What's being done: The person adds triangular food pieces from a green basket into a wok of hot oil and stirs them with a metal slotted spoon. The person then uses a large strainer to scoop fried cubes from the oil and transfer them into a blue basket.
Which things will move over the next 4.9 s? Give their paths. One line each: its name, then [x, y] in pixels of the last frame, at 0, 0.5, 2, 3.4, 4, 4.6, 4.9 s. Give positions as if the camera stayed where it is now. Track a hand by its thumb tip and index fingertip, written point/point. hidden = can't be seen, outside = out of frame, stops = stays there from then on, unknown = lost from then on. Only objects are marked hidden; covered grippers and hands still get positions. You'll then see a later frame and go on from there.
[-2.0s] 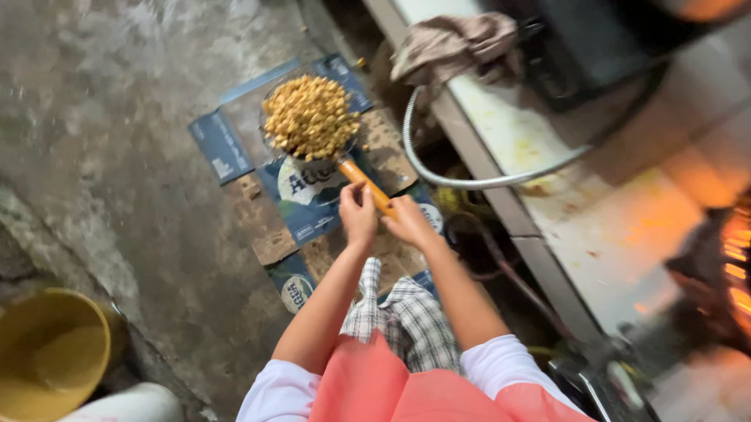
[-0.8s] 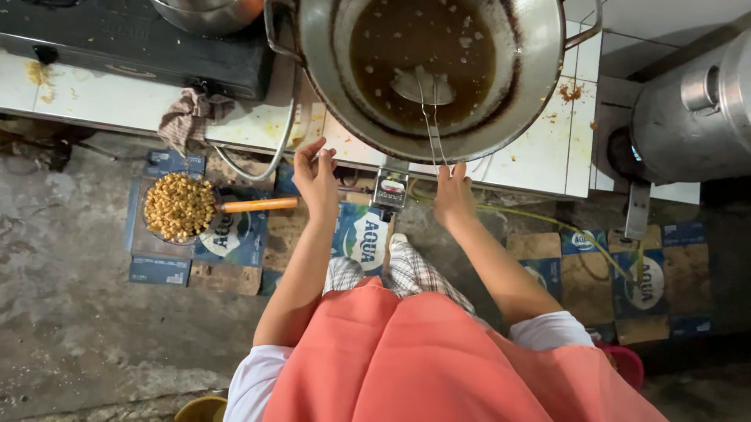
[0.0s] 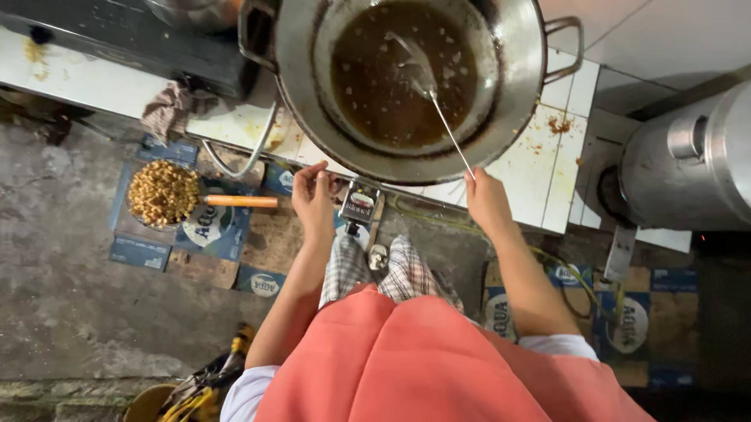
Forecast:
wire-handled metal mesh skimmer: [422, 77] [445, 61] [590, 76] [521, 125] stops
left hand: [321, 171]/[322, 164] [338, 155]/[338, 151] [525, 135]/[524, 128] [533, 262]/[537, 257] [479, 406]/[480, 407] outside outside
right hand: [466, 175]/[469, 176] [461, 182]/[461, 184] [586, 192]/[570, 201] [495, 303]/[496, 300] [417, 416]/[422, 413] outside outside

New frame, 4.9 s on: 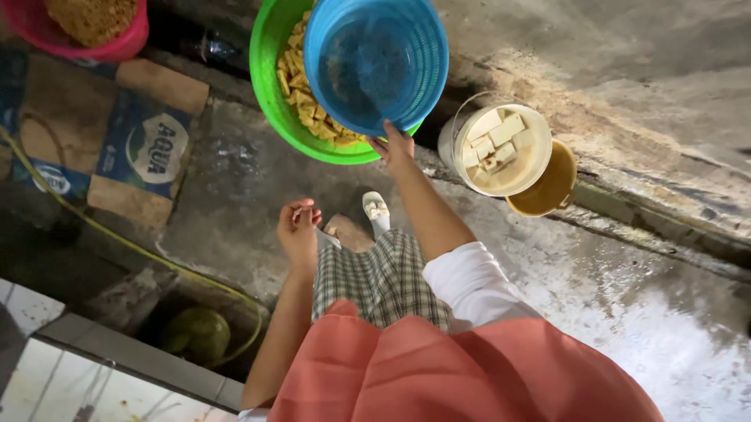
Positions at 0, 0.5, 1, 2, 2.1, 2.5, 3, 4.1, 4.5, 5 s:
blue plastic basket: [375, 61] [347, 62] [157, 125] outside stops
green plastic basket of triangular food pieces: [317, 84] [317, 84] [317, 84] [317, 84] [317, 84] [317, 84] [317, 84] [351, 67] [350, 63] [260, 102]
left hand: [307, 204]/[308, 204] [302, 179]/[300, 172] [213, 194]/[216, 194] [108, 81]/[106, 81] [112, 82]/[111, 83] [113, 73]/[114, 73] [112, 77]/[117, 71] [305, 129]/[296, 132] [302, 126]/[297, 133] [233, 186]/[242, 190]
right hand: [386, 119]/[386, 122] [393, 138]/[396, 130] [255, 160]/[258, 152] outside/[142, 5] outside/[143, 2] outside [182, 6]/[180, 5] [423, 27]/[433, 2] [422, 14]/[427, 4] outside

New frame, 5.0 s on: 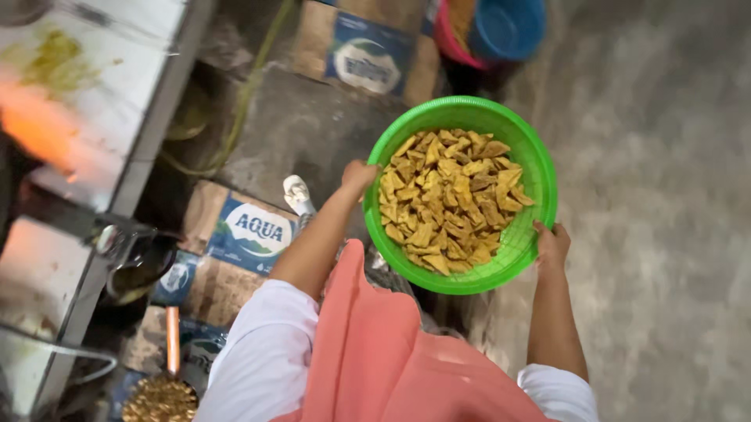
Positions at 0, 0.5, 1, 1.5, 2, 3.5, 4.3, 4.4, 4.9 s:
green plastic basket of triangular food pieces: [460, 195] [298, 79] outside outside outside outside stops
handful of yellow triangular food pieces: hidden hidden hidden hidden hidden outside [58, 137] [68, 150] [5, 164]
left hand: [379, 168]/[372, 172] [213, 118]/[204, 127] [106, 35]/[109, 47] [85, 45]/[83, 65] [96, 32]/[54, 59] [76, 52]/[65, 44] [65, 66]/[58, 58] [62, 68]/[56, 59] [91, 33]/[87, 25]
right hand: [535, 220]/[538, 223] [379, 33]/[389, 33] outside outside outside outside outside outside outside

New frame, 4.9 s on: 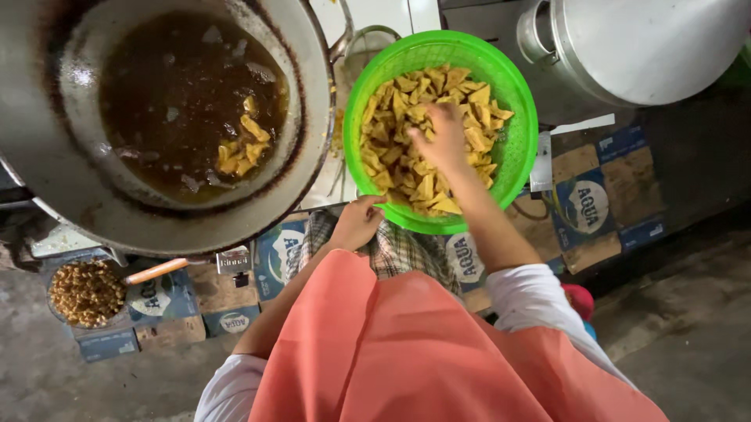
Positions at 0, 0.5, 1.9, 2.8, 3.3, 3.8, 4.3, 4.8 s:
handful of yellow triangular food pieces: hidden hidden [462, 105] [264, 162] [240, 136] hidden hidden hidden
left hand: [382, 213]/[384, 199] [382, 209]/[383, 197] [370, 202]/[372, 188] [355, 212]/[354, 201] [377, 213]/[379, 201] [394, 207]/[396, 195] [382, 208]/[383, 195] [379, 209]/[381, 196]
right hand: [411, 131]/[426, 104] [428, 156]/[440, 100] [453, 113]/[464, 98] [285, 190]/[248, 153] [380, 141]/[386, 115] [404, 206]/[420, 155] [423, 188]/[422, 151] [417, 193]/[424, 155]

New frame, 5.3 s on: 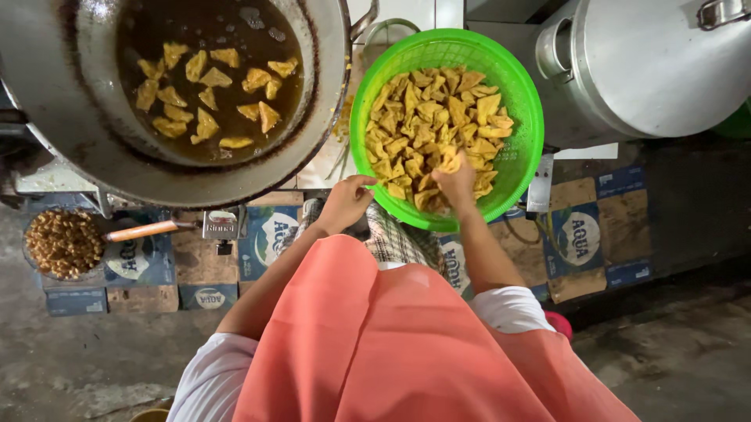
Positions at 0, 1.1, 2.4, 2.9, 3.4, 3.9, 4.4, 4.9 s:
handful of yellow triangular food pieces: [448, 161] [252, 131] hidden hidden hidden hidden hidden hidden
handful of yellow triangular food pieces: hidden hidden hidden hidden hidden [430, 150] [356, 99] [257, 138]
left hand: [371, 193]/[375, 181] [337, 188]/[340, 174] [363, 197]/[364, 187] [369, 193]/[370, 181] [369, 191]/[371, 179] [359, 189]/[361, 177] [350, 190]/[353, 176] [335, 197]/[339, 181]
right hand: [433, 173]/[445, 161] [269, 163]/[231, 110] [397, 185]/[411, 133] [397, 180]/[406, 144] [398, 178]/[402, 154] [424, 155]/[435, 141] [356, 102]/[365, 75] [265, 141]/[252, 119]

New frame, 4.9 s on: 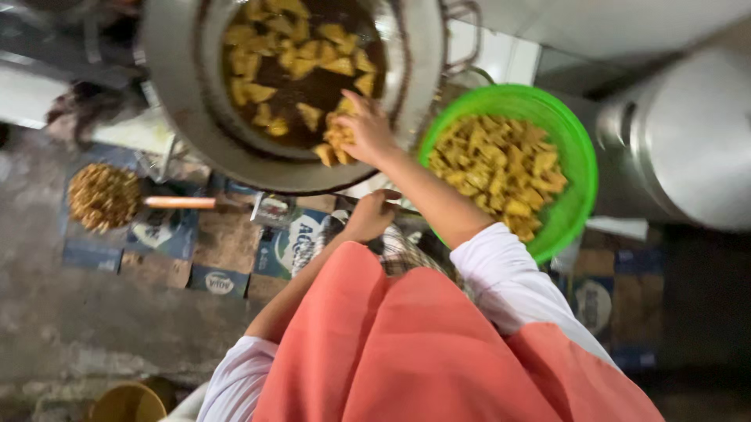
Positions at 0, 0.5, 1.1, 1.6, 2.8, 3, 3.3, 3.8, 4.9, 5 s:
handful of yellow triangular food pieces: [337, 141] [333, 122] hidden hidden hidden hidden hidden hidden hidden hidden
handful of yellow triangular food pieces: hidden hidden hidden hidden hidden [487, 138] [502, 133] [524, 138] [356, 92] [356, 92]
left hand: [392, 211]/[398, 197] [426, 212]/[430, 203] [429, 221]/[428, 212] [429, 217]/[429, 208] [420, 215]/[420, 205] [418, 213]/[418, 205] [413, 211]/[414, 200] [412, 205]/[414, 195] [419, 215]/[423, 206] [425, 216]/[428, 207]
right hand: [343, 145]/[338, 123] [500, 181]/[513, 168] [472, 157]/[498, 129] [465, 157]/[501, 129] [462, 156]/[497, 128] [467, 154]/[500, 128] [490, 152]/[511, 135] [514, 150]/[534, 133] [502, 193]/[536, 181] [508, 204]/[550, 200]

